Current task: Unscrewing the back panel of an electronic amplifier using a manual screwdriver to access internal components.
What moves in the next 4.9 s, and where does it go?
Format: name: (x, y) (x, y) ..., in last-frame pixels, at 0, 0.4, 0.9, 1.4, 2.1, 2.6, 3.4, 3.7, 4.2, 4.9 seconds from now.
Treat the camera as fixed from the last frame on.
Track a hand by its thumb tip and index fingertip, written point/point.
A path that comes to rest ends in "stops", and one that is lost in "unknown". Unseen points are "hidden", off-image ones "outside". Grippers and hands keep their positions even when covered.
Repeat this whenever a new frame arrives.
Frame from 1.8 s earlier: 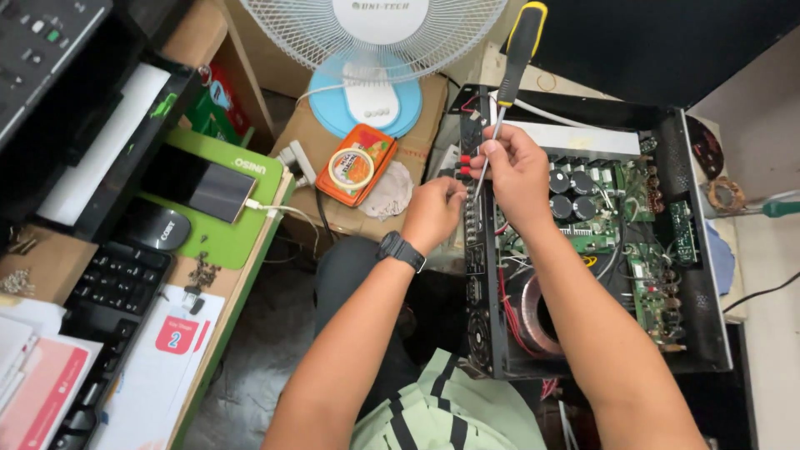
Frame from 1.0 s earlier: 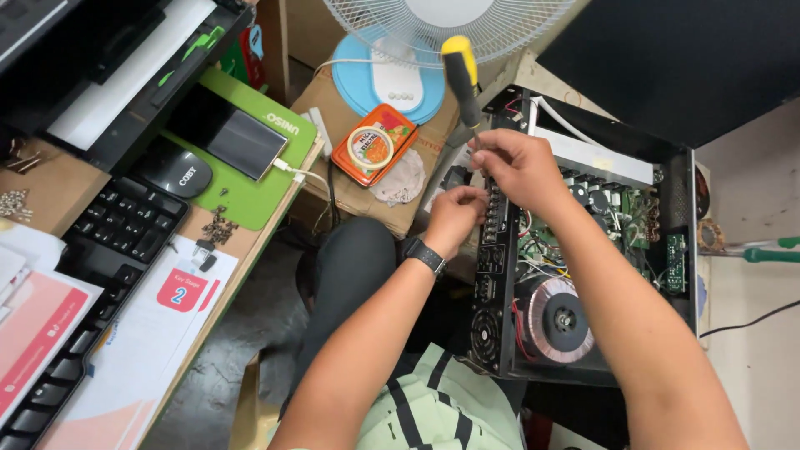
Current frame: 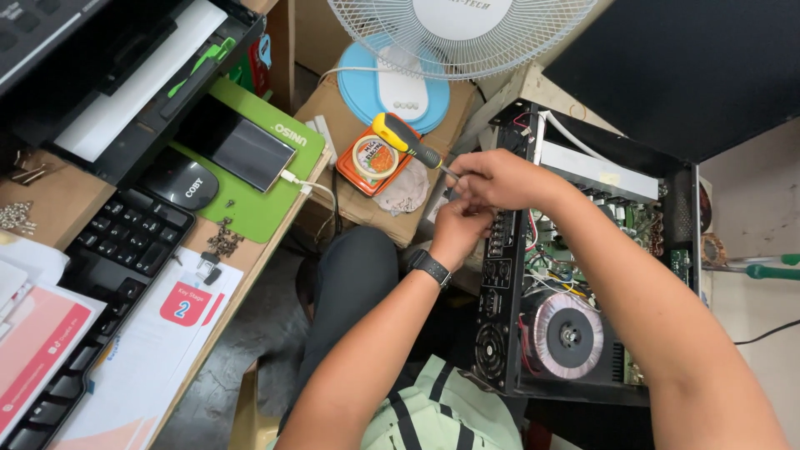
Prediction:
yellow and black screwdriver handle: (405, 139) (401, 145) (408, 139) (437, 97) (584, 74) (596, 116) (616, 147) (598, 140) (590, 117) (430, 127)
metal screwdriver shaft: (459, 180) (458, 183) (462, 179) (483, 164) (530, 162) (528, 183) (531, 192) (527, 192) (525, 185) (475, 187)
right hand: (463, 184)/(453, 188) (454, 188)/(445, 182) (456, 182)/(449, 180) (481, 160)/(470, 148) (535, 150)/(533, 139) (534, 170)/(537, 165) (537, 187)/(545, 182) (527, 186)/(536, 182) (523, 180)/(529, 172) (467, 179)/(473, 178)

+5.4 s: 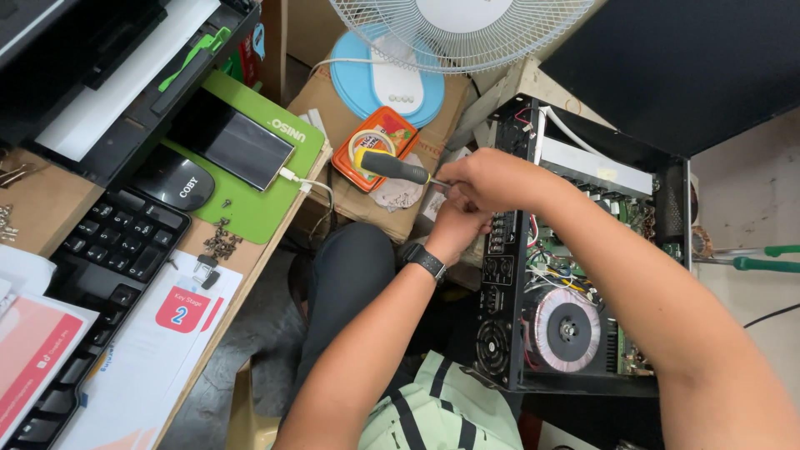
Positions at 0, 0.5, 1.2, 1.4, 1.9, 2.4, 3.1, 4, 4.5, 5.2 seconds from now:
yellow and black screwdriver handle: (389, 165) (389, 152) (398, 143) (416, 114) (449, 87) (511, 67) (544, 64) (527, 70) (467, 97) (462, 115)
metal screwdriver shaft: (451, 186) (454, 180) (458, 178) (467, 172) (482, 169) (506, 159) (516, 159) (477, 186) (432, 221) (467, 207)
left hand: (489, 208)/(486, 202) (489, 210)/(492, 205) (485, 210)/(488, 206) (489, 206)/(493, 200) (483, 202)/(488, 194) (488, 198)/(489, 192) (483, 198)/(482, 196) (364, 253)/(366, 255) (147, 286)/(147, 291) (357, 254)/(349, 217)
right hand: (460, 188)/(435, 182) (454, 186)/(441, 187) (449, 183)/(433, 177) (460, 169)/(449, 165) (476, 156)/(465, 151) (505, 150)/(492, 139) (515, 149)/(506, 136) (472, 178)/(470, 172) (433, 207)/(426, 206) (465, 199)/(469, 199)

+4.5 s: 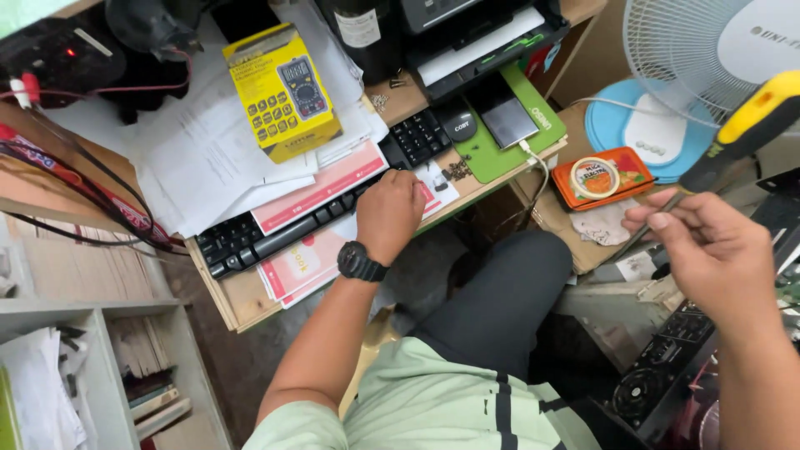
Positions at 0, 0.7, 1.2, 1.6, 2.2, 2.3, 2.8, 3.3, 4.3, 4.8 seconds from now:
yellow and black screwdriver handle: (748, 125) (732, 151) (647, 154) (612, 183) (610, 194) (611, 193) (611, 195) (601, 202) (601, 194) (608, 195)
metal screwdriver shaft: (648, 228) (692, 238) (674, 222) (662, 219) (660, 229) (661, 230) (660, 228) (656, 233) (653, 226) (659, 229)
left hand: (414, 187)/(411, 191) (565, 220)/(574, 191) (660, 178)/(643, 131) (623, 189)/(615, 164) (619, 199)/(612, 179) (619, 200)/(612, 179) (620, 200)/(617, 179) (641, 208)/(622, 194) (618, 217)/(624, 183) (624, 218)/(621, 190)
right hand: (656, 214)/(648, 213) (693, 229)/(699, 232) (670, 215)/(655, 201) (673, 230)/(657, 225) (673, 242)/(659, 235) (673, 242)/(659, 235) (666, 239)/(655, 231) (635, 241)/(637, 232) (641, 231)/(643, 222) (647, 231)/(645, 221)

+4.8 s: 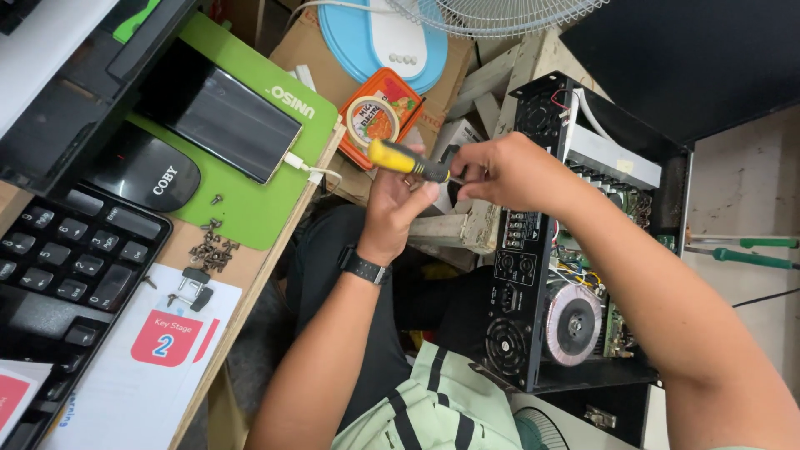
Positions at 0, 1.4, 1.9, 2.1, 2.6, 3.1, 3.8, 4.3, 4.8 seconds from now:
yellow and black screwdriver handle: (408, 161) (401, 167) (404, 165) (402, 165) (426, 120) (644, 111) (667, 136) (686, 143) (750, 174)
metal screwdriver shaft: (470, 186) (469, 189) (473, 187) (471, 188) (479, 177) (554, 181) (561, 186) (572, 192) (612, 236)
left hand: (434, 184)/(416, 148) (449, 183)/(432, 163) (455, 181)/(437, 163) (448, 179)/(439, 150) (423, 184)/(432, 149) (498, 200)/(503, 196) (505, 203)/(505, 198) (506, 208)/(503, 202) (514, 205)/(519, 201)
right hand: (462, 195)/(455, 182) (461, 196)/(459, 186) (463, 195)/(464, 189) (467, 194)/(461, 193) (468, 177)/(462, 177) (557, 175)/(562, 163) (559, 179)/(563, 174) (570, 187)/(574, 179) (620, 225)/(617, 215)

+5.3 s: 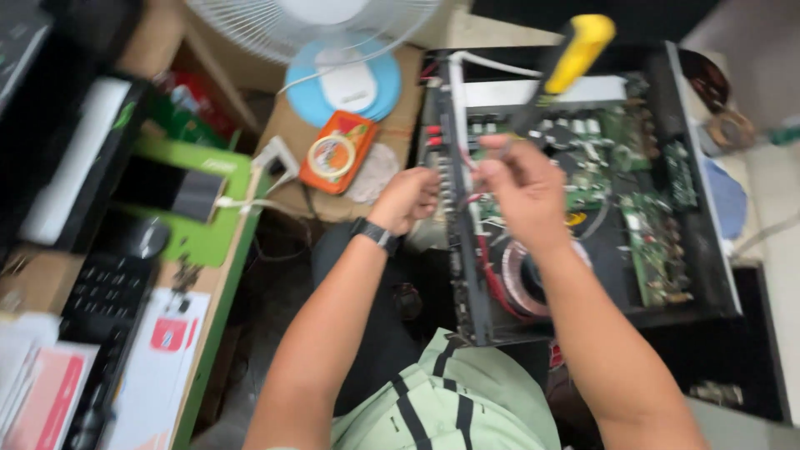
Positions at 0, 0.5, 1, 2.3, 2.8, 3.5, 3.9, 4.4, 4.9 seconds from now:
yellow and black screwdriver handle: (565, 66) (545, 72) (562, 70) (331, 146) (326, 155) (119, 218) (148, 370) (138, 364) (132, 349)
metal screwdriver shaft: (490, 166) (485, 174) (487, 159) (383, 159) (379, 163) (320, 216) (336, 227) (320, 247) (350, 211)
left hand: (441, 179)/(439, 179) (435, 176)/(435, 174) (439, 178)/(439, 175) (377, 164)/(358, 137) (358, 156)/(355, 143) (167, 227)/(178, 209) (146, 392)/(123, 385) (156, 377)/(105, 371) (155, 342)/(114, 341)
right hand: (485, 161)/(487, 141) (485, 159)/(485, 137) (491, 145)/(494, 122) (372, 156)/(363, 158) (375, 163)/(365, 162) (328, 220)/(326, 218) (348, 232)/(340, 224) (334, 250)/(325, 246) (357, 218)/(348, 210)

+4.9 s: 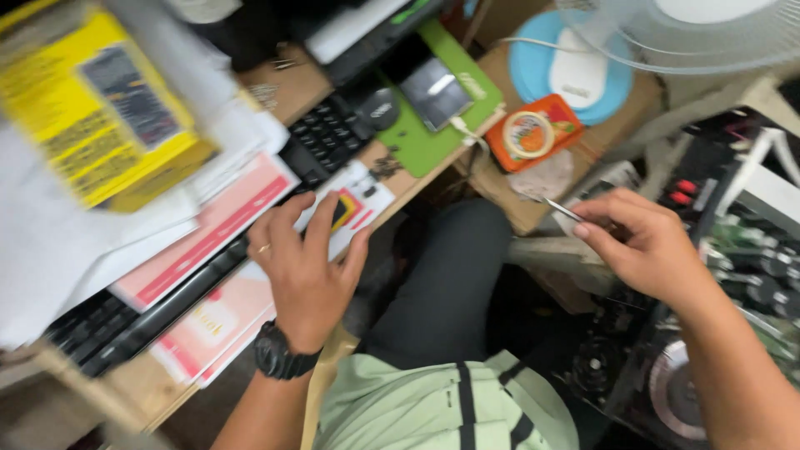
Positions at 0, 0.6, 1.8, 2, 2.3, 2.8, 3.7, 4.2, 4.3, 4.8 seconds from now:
metal screwdriver shaft: (576, 217) (627, 175) (605, 170) (599, 173) (599, 172) (591, 178) (600, 172) (605, 178) (602, 179) (717, 175)
left hand: (364, 223)/(337, 201) (611, 211)/(627, 182) (649, 218)/(652, 214) (647, 222)/(647, 219) (646, 219)/(647, 216) (643, 230)/(643, 221) (643, 220)/(637, 215) (644, 224)/(634, 223) (640, 227)/(632, 226) (626, 229)/(625, 222)
right hand: (579, 228)/(573, 215) (626, 178)/(619, 169) (608, 177)/(601, 165) (606, 178)/(596, 167) (604, 179)/(596, 167) (602, 180)/(589, 174) (606, 185)/(594, 175) (603, 192)/(599, 180) (609, 188)/(599, 175) (714, 182)/(701, 168)

